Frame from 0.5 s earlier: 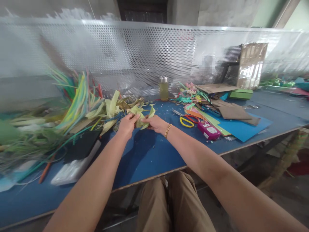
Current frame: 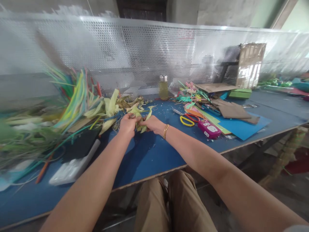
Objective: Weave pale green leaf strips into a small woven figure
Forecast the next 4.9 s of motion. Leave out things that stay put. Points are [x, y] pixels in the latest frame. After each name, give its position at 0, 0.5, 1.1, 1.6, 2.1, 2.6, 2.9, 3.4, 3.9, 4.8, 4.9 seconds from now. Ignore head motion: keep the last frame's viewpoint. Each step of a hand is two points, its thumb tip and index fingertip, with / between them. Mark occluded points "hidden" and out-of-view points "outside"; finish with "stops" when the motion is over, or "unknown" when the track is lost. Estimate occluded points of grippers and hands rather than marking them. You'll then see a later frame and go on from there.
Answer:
broad pale green corn husk: [141, 121] [138, 120] [141, 118] [138, 120] [134, 123] [135, 126] [137, 124] [138, 129] [139, 132] [139, 131] [139, 121]
right hand: [136, 126]/[141, 123] [134, 130]/[135, 124] [138, 124]/[138, 119] [138, 130]/[137, 124] [137, 134]/[137, 130] [157, 117]/[163, 108] [137, 124]/[141, 127] [137, 136]/[140, 134] [139, 139]/[142, 137] [144, 142]/[145, 137] [141, 132]/[142, 128]

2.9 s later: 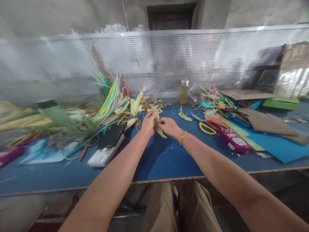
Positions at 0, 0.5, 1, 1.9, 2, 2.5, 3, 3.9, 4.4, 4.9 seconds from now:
broad pale green corn husk: [157, 124] [158, 129] [158, 132] [159, 132] [161, 122] [169, 116] [169, 119] [160, 118] [157, 118] [159, 119]
left hand: [158, 112]/[157, 112] [155, 112]/[153, 112] [152, 113]/[148, 113] [143, 111]/[143, 114] [145, 111]/[144, 114] [170, 120]/[164, 123] [172, 127]/[167, 127] [166, 117]/[162, 118] [165, 115]/[160, 117] [163, 115]/[158, 120]
right hand: [157, 124]/[161, 128] [157, 136]/[160, 135] [158, 139]/[162, 138] [164, 143]/[164, 138] [162, 133]/[162, 129] [167, 114]/[169, 115] [169, 114]/[171, 117] [167, 113]/[166, 119] [200, 123]/[198, 122] [203, 126]/[204, 124]

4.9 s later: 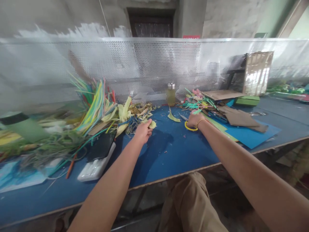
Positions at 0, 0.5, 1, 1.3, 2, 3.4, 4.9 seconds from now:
broad pale green corn husk: [150, 124] [146, 120] [141, 115] [148, 117] [150, 120] [151, 120] [159, 120]
scissors with yellow and red handles: [191, 124] [184, 122] [173, 135] [173, 134] [176, 134] [180, 132] [192, 124]
left hand: [153, 119]/[149, 125] [149, 117]/[148, 119] [152, 116]/[150, 124] [156, 117]/[154, 121] [160, 119]/[156, 121] [160, 120]/[158, 120] [162, 124]/[162, 127]
right hand: [190, 126]/[191, 123] [180, 120]/[180, 120] [165, 132]/[167, 134] [165, 129]/[166, 137] [168, 130]/[170, 138] [173, 126]/[174, 133] [156, 118]/[154, 125]

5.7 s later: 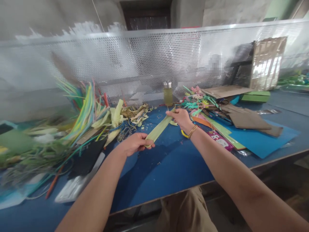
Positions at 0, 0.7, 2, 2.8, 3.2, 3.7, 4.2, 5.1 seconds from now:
left hand: [154, 143]/[153, 144] [153, 147]/[151, 146] [156, 132]/[151, 139] [158, 135]/[155, 134] [157, 134]/[149, 135] [157, 135]/[152, 134] [157, 134]/[153, 135] [157, 135]/[151, 138]
right hand: [165, 112]/[173, 116] [173, 108]/[182, 115] [152, 121]/[157, 127] [155, 132]/[156, 131] [153, 133]/[155, 132] [155, 133]/[156, 133] [155, 134]/[158, 132] [154, 135]/[157, 136]

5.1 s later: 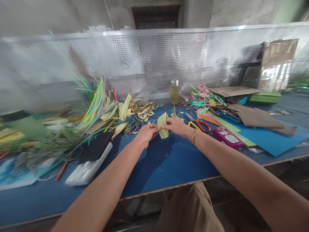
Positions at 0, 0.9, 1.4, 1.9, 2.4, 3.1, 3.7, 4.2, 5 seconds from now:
broad pale green corn husk: [163, 125] [163, 124] [165, 121] [167, 121] [174, 120] [160, 121] [159, 122] [161, 122] [162, 123]
narrow pale green husk strip: hidden hidden hidden [154, 133] [124, 107] [154, 133] [155, 134] [154, 135] [159, 136]
left hand: [165, 127]/[159, 130] [159, 118]/[161, 125] [163, 124]/[157, 126] [158, 119]/[160, 126] [105, 100]/[108, 100] [164, 125]/[159, 124] [163, 124]/[156, 126] [162, 123]/[157, 127] [162, 123]/[160, 127]
right hand: [161, 128]/[165, 129] [161, 126]/[160, 126] [161, 124]/[162, 125] [164, 123]/[168, 123] [172, 119]/[176, 119] [161, 126]/[164, 125] stops

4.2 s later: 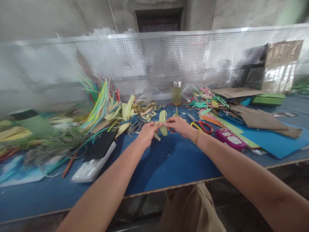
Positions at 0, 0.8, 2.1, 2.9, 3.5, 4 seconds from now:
broad pale green corn husk: [163, 122] [165, 123] [169, 120] [166, 129] [144, 122] [154, 129]
small curled pale green corn husk: [176, 113] [176, 113] [176, 113] [176, 113] [179, 117] [166, 117]
narrow pale green husk strip: [156, 135] [161, 137] [154, 124] hidden hidden hidden
left hand: [164, 124]/[159, 127] [164, 124]/[163, 127] [158, 121]/[159, 119] [173, 130]/[170, 133] [143, 113]/[141, 115] [157, 117]/[157, 119]
right hand: [163, 126]/[166, 125] [163, 125]/[166, 125] [166, 120]/[170, 119] [160, 120]/[159, 126] [180, 112]/[183, 113] [168, 119]/[171, 116]

